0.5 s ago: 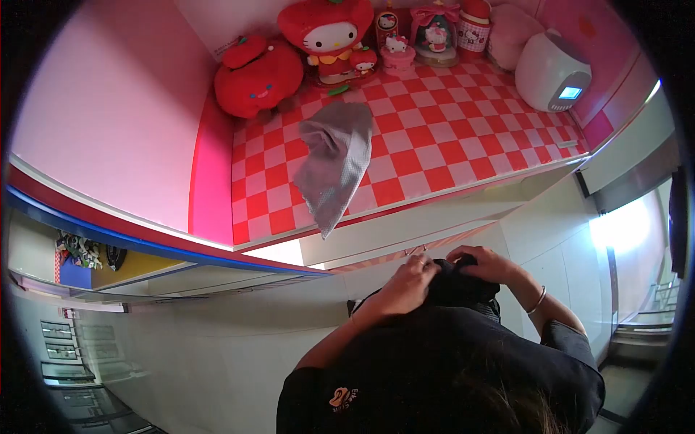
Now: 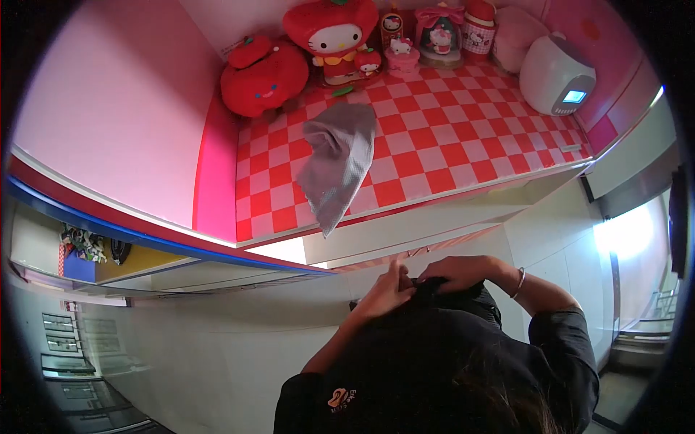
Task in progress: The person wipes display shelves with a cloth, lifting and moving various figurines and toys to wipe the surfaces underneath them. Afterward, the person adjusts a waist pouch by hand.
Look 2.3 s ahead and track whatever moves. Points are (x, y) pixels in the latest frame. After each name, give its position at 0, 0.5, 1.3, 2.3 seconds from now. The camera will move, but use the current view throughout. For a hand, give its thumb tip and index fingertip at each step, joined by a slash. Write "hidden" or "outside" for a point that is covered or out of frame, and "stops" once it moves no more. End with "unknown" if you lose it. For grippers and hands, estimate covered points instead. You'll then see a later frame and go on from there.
small black device: (463, 272) (460, 279) hidden (511, 252)
left hand: (410, 290)/(405, 277) (406, 306)/(405, 298) (429, 302)/(432, 294) (478, 312)/(481, 308)
right hand: (443, 292)/(421, 284) (439, 287)/(425, 284) (440, 282)/(437, 280) (506, 247)/(500, 238)

